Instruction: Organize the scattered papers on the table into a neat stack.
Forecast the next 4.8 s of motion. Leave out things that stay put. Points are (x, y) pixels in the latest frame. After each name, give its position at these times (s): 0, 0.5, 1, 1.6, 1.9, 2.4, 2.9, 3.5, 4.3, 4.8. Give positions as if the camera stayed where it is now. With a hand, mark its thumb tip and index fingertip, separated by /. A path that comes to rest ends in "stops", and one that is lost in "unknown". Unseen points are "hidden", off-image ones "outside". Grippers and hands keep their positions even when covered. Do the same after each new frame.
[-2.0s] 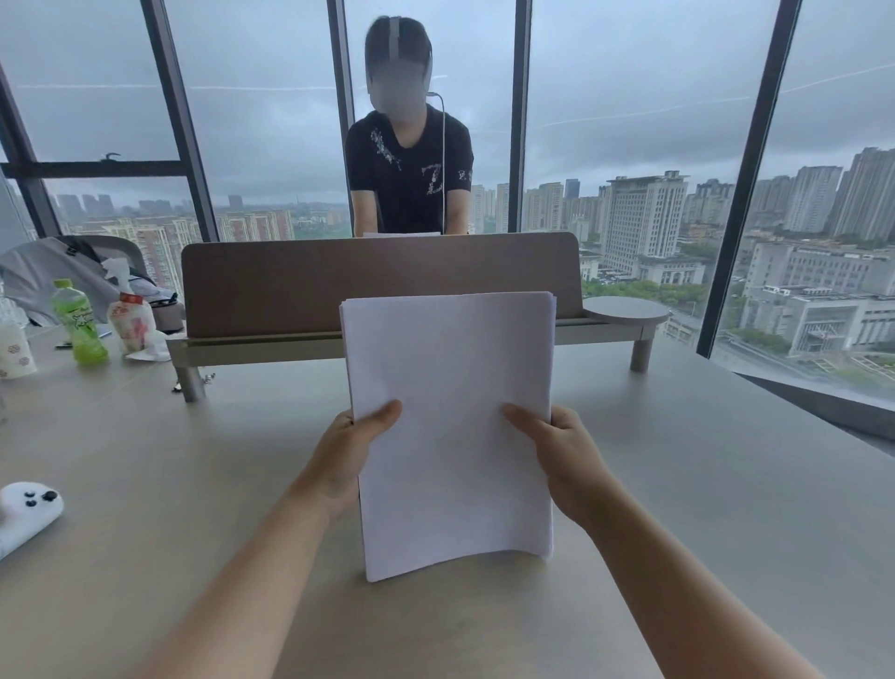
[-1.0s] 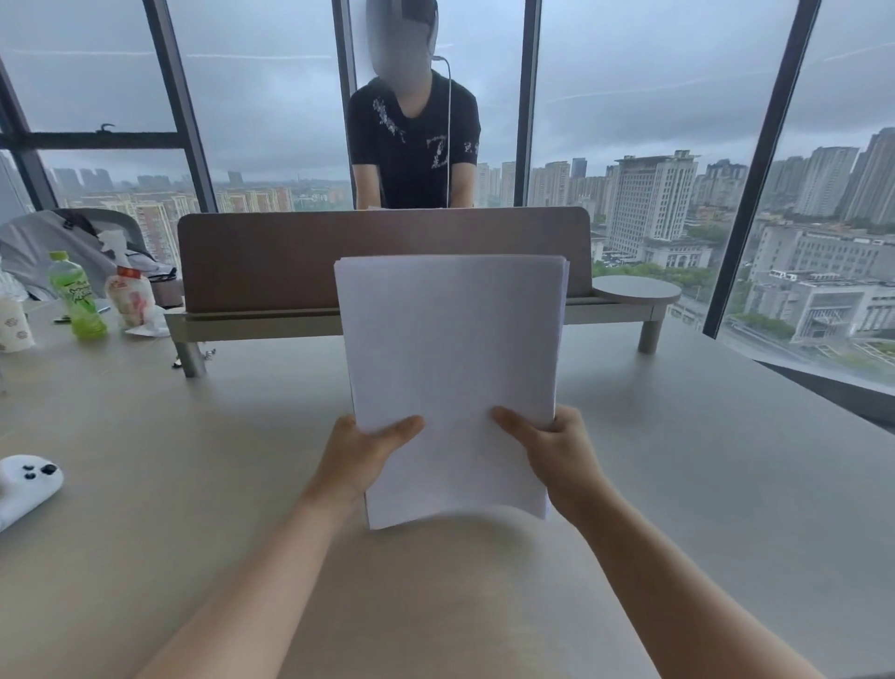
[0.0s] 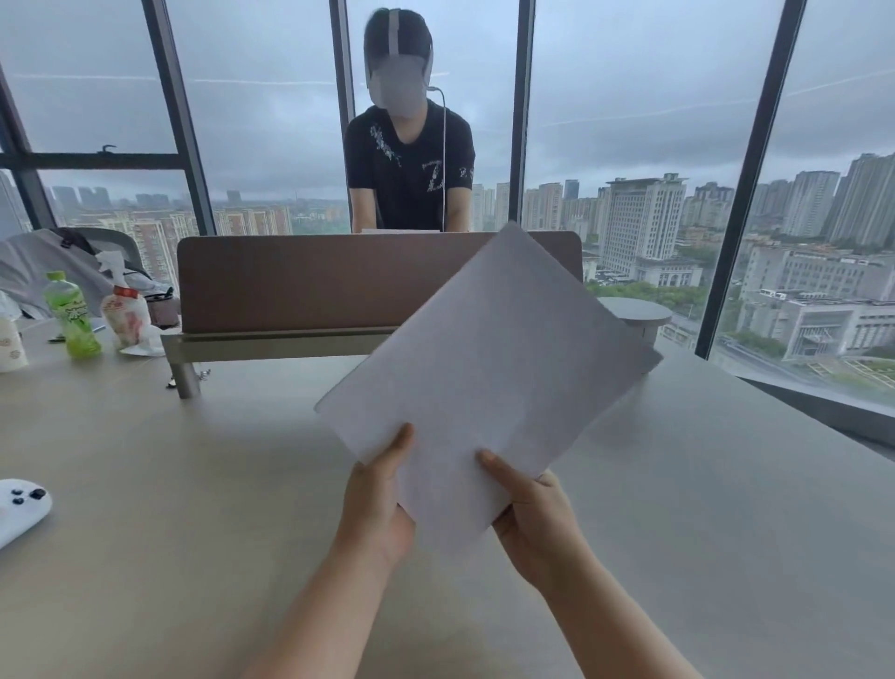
stack of white paper: (484, 384) (464, 437) (462, 465) (466, 464) (469, 429) (466, 428) (465, 455) (497, 431) (498, 441) (479, 464)
left hand: (419, 429)/(426, 416) (381, 432)/(379, 421) (393, 461)/(381, 430) (397, 446)/(390, 439) (389, 421)/(387, 418) (395, 439)/(386, 422) (401, 495)/(395, 466) (378, 453)/(380, 468) (393, 428)/(408, 434) (399, 444)/(401, 419)
right hand: (481, 460)/(475, 440) (551, 444)/(544, 421) (538, 464)/(539, 438) (543, 464)/(535, 450) (550, 437)/(545, 431) (542, 448)/(540, 437) (530, 496)/(527, 482) (555, 475)/(550, 477) (575, 482)/(563, 481) (562, 494)/(550, 490)

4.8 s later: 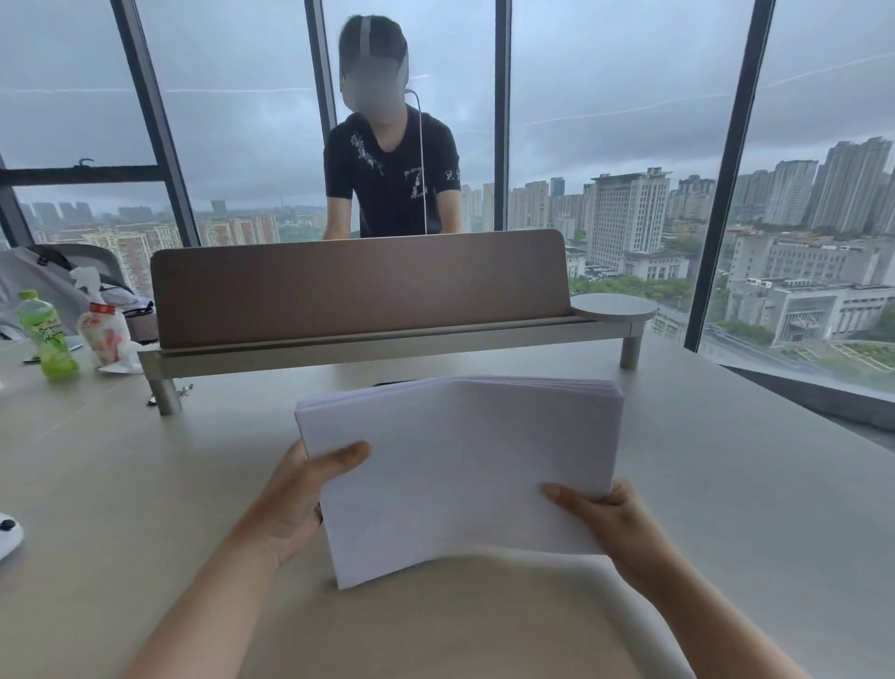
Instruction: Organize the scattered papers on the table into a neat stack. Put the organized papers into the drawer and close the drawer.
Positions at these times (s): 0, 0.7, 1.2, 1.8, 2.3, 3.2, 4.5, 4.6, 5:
stack of white paper: (464, 473) (471, 478) (468, 477) (470, 467) (484, 474) hidden outside outside outside
left hand: (378, 457)/(382, 430) (386, 459)/(385, 441) (389, 452)/(385, 447) (398, 462)/(393, 445) (406, 468)/(400, 457) outside outside outside outside
right hand: (549, 501)/(539, 495) (561, 446)/(557, 440) (550, 458)/(551, 440) (541, 464)/(541, 451) (558, 473)/(555, 470) outside outside outside outside

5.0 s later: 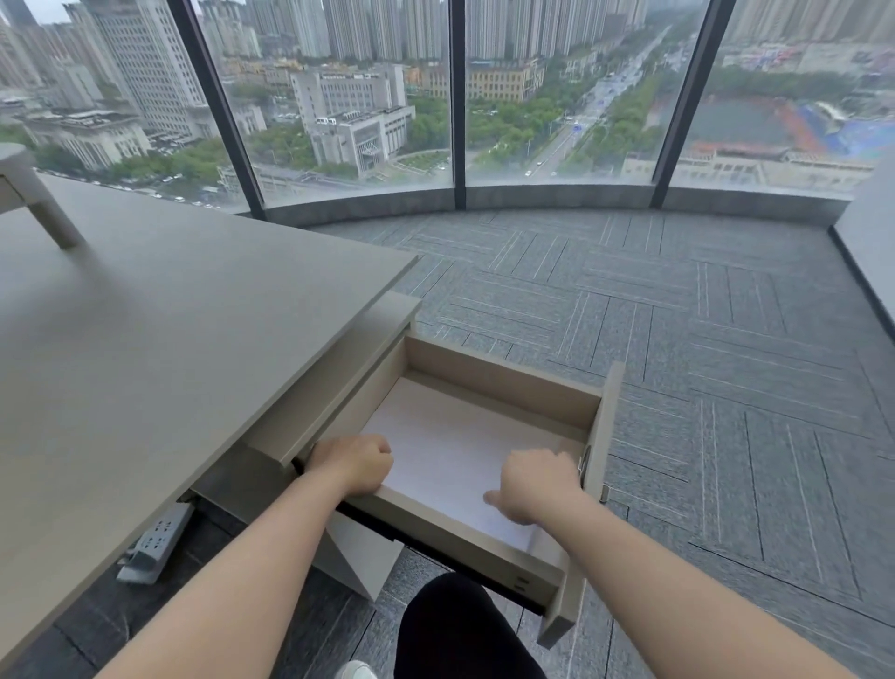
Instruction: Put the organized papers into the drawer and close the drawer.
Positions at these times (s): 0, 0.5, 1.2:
beige desk drawer: (461, 465) (444, 457) (379, 370)
left hand: (380, 454)/(392, 453) (386, 403)/(380, 368) (312, 420)/(315, 361)
right hand: (492, 487)/(522, 483) (483, 434)/(536, 395) (340, 352)/(351, 361)

